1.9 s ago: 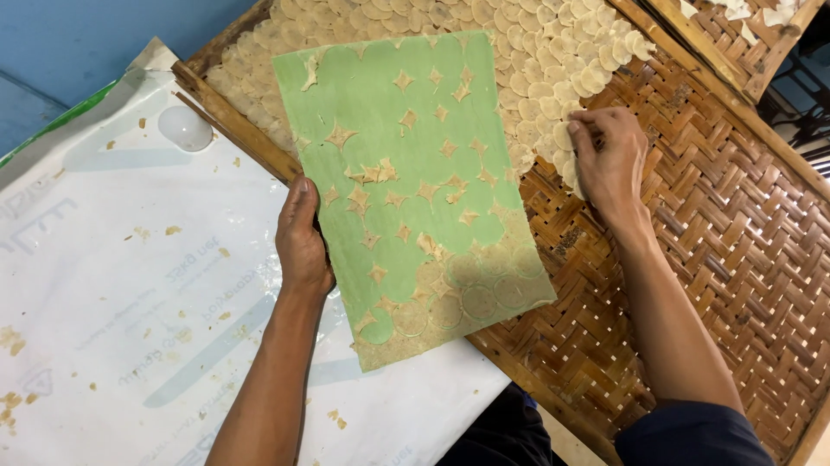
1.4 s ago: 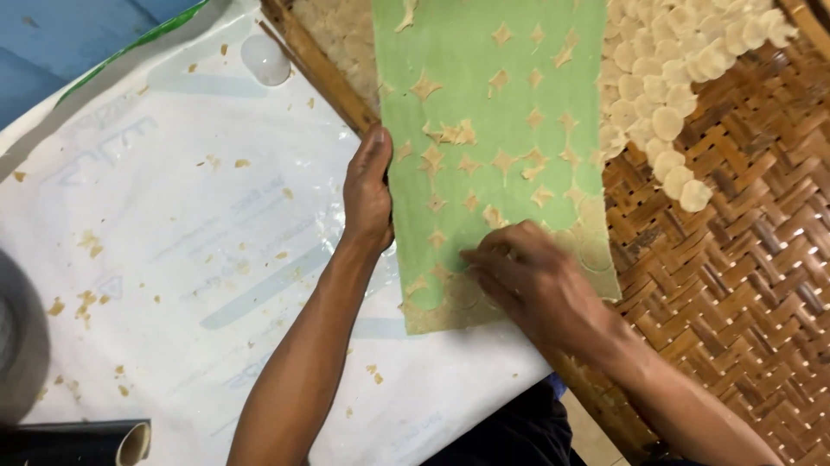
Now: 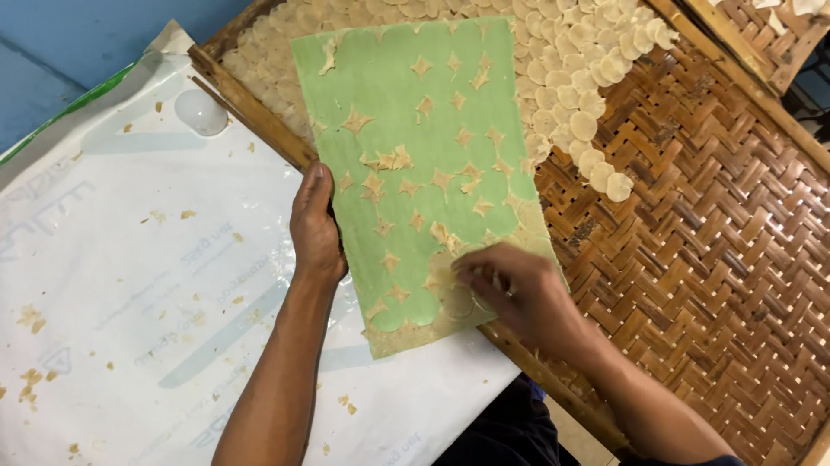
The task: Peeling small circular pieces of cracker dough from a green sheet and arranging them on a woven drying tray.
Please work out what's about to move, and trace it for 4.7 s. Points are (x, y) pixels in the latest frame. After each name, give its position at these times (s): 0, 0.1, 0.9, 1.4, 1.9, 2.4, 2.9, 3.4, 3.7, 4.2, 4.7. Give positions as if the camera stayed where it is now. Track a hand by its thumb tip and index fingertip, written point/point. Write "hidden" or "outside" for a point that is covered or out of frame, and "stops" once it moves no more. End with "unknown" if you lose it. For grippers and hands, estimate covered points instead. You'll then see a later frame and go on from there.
round dough piece: (445, 267) (483, 238) (597, 139) stops
round dough piece: hidden hidden (445, 266) (439, 265) (435, 269) (447, 273) (469, 213) (475, 215) (474, 207) (467, 212) (468, 215)
left hand: (319, 171)/(334, 157) (318, 172)/(335, 158) (318, 174)/(334, 160) (321, 170)/(338, 159) (322, 167)/(341, 162) (321, 172)/(340, 165) (319, 173)/(337, 167) (319, 172)/(337, 166) (343, 169)/(305, 132) (442, 232)/(443, 229) (446, 233)/(447, 223)
right hand: (471, 279)/(459, 269) (499, 241)/(491, 230) (605, 138)/(605, 125) (497, 206)/(498, 193) (442, 260)/(446, 257) (450, 263)/(454, 264) (480, 213)/(481, 202) (487, 216)/(479, 207) (488, 206)/(486, 173) (480, 215)/(481, 178) (478, 214)/(477, 178)

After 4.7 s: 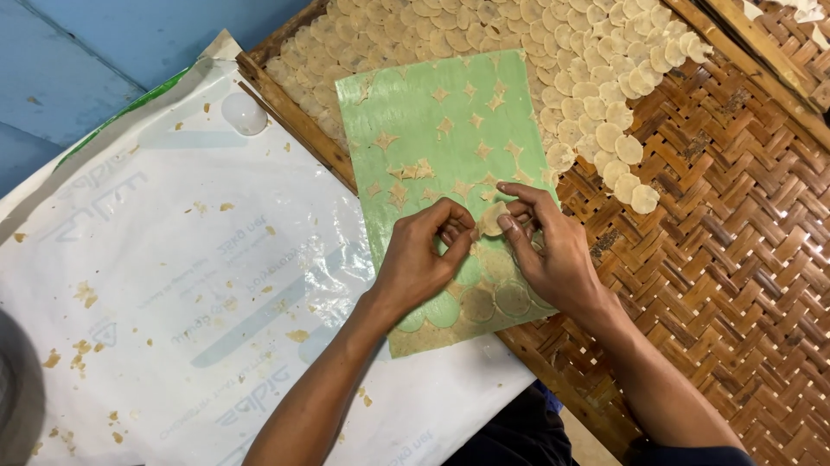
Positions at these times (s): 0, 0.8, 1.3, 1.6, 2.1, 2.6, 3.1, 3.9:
green plastic sheet: (450, 198) (450, 198) (456, 203) (451, 202) (445, 176) (467, 172) (490, 158) (494, 159)
round dough piece: (493, 220) (526, 211) (557, 201) (576, 195) (641, 137) (629, 110) (640, 107) (640, 107)
round dough piece: hidden hidden hidden hidden hidden (498, 255) (514, 246) (515, 246)
left hand: (470, 237)/(472, 228) (456, 220)/(458, 220) (386, 174)/(351, 165) (396, 209)/(354, 205) (376, 178)/(370, 149) (381, 152)/(395, 175) (392, 135)/(409, 171) (398, 136)/(413, 172)
right hand: (504, 220)/(504, 184) (531, 208)/(530, 183) (569, 201)/(570, 195) (584, 210)/(585, 192) (633, 146)/(636, 137) (638, 105)/(637, 93) (554, 210)/(552, 199) (514, 247)/(517, 229)

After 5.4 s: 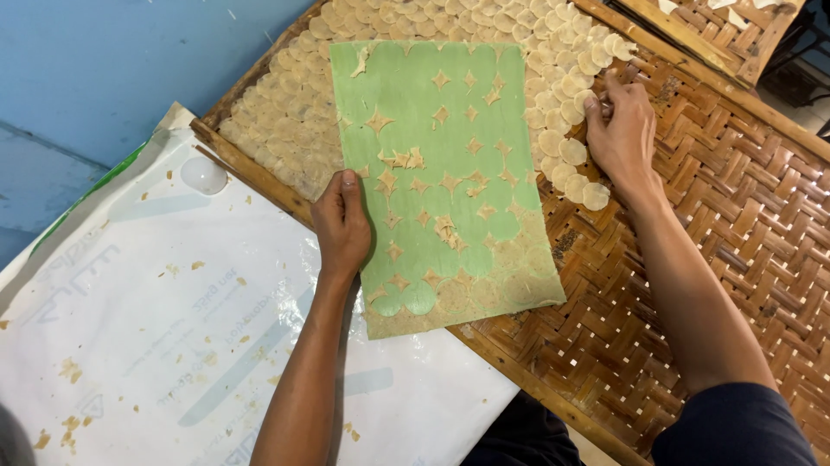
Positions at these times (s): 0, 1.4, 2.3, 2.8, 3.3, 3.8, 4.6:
green plastic sheet: (442, 188) (438, 184) (436, 189) (426, 182) (424, 182) (424, 184) (420, 177)
round dough piece: (507, 258) (508, 258) (572, 131) (567, 138) stops
round dough piece: (514, 286) hidden (510, 291) (502, 286) (487, 287) (485, 292) (585, 124)
left hand: (351, 175)/(367, 196) (341, 176)/(362, 200) (338, 179)/(359, 202) (322, 180)/(346, 205) (322, 180)/(343, 207) (323, 180)/(344, 206) (330, 176)/(343, 201)
right hand: (593, 100)/(606, 77) (511, 256)/(509, 248) (577, 129)/(581, 120) (496, 259)/(491, 247) (484, 284)/(482, 271) (485, 295)/(481, 284) (594, 116)/(595, 113)

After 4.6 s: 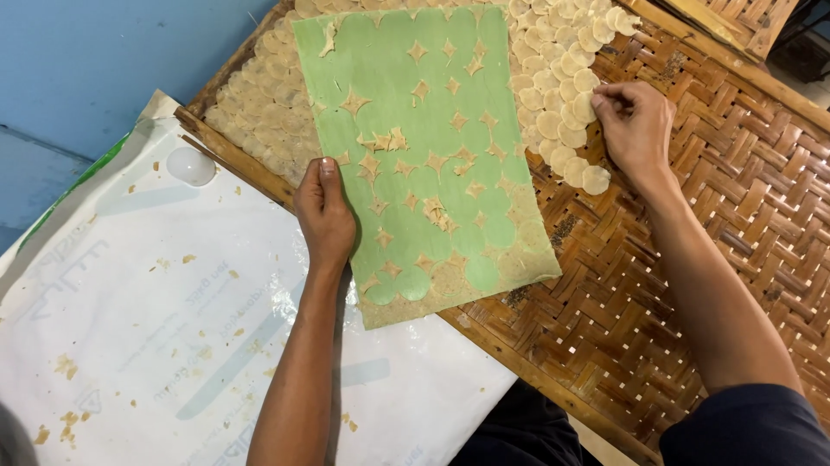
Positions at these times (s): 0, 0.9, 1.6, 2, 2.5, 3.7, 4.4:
round dough piece: (446, 281) (446, 274) (446, 274) (447, 274) (461, 239) (578, 152) (580, 150)
left hand: (328, 163)/(342, 189) (310, 167)/(335, 192) (312, 168)/(337, 193) (313, 166)/(337, 192) (315, 169)/(339, 194) (312, 171)/(332, 193) (304, 171)/(331, 197)
right hand: (596, 100)/(597, 96) (462, 260)/(452, 245) (471, 224)/(469, 215) (452, 268)/(449, 260) (460, 249)/(458, 236) (585, 147)/(593, 128) (494, 225)/(486, 210)

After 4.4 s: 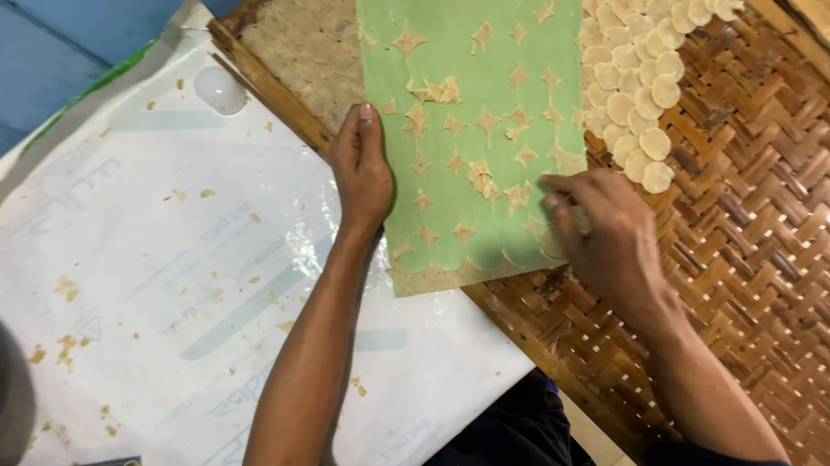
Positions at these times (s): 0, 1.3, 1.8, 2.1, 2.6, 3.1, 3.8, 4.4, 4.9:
round dough piece: hidden (562, 243) (570, 242) (588, 229) (679, 116) (692, 114) stops
right hand: (550, 204)/(544, 187) (559, 241)/(557, 230) (561, 248)/(558, 235) (587, 233)/(583, 220) (676, 116)/(684, 114) (661, 152)/(674, 135) (588, 213)/(595, 191) (586, 216)/(593, 198) (603, 202)/(600, 193)

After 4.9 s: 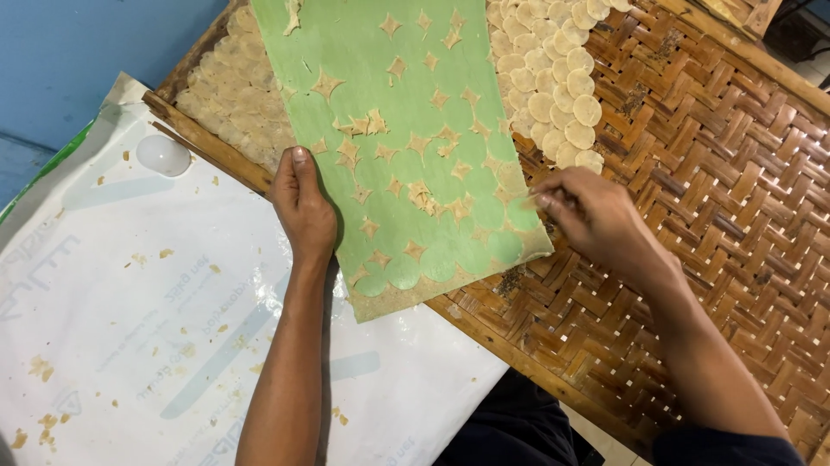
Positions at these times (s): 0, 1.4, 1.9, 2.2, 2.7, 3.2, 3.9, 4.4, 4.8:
green plastic sheet: (403, 150) (406, 152) (406, 154) (405, 155) (404, 155) (407, 157) (399, 157) (246, 298) (196, 426)
round dough piece: (524, 207) (603, 104) (603, 104) (603, 104) (603, 104) (603, 104) hidden hidden hidden
round dough piece: (511, 179) (513, 180) (515, 179) (515, 182) (520, 183) (597, 93) (583, 100) hidden hidden
left hand: (297, 150)/(325, 178) (297, 153)/(325, 180) (299, 154)/(327, 182) (297, 157)/(324, 183) (297, 158)/(324, 184) (303, 159)/(321, 184) (286, 158)/(313, 165) (110, 353)/(124, 332) outside
right hand: (543, 202)/(540, 194) (522, 185)/(513, 166) (519, 178)/(517, 161) (520, 177)/(519, 169) (525, 180)/(520, 172) (606, 83)/(604, 79) (574, 124)/(586, 94) (448, 201)/(443, 178) (360, 228)/(346, 213)

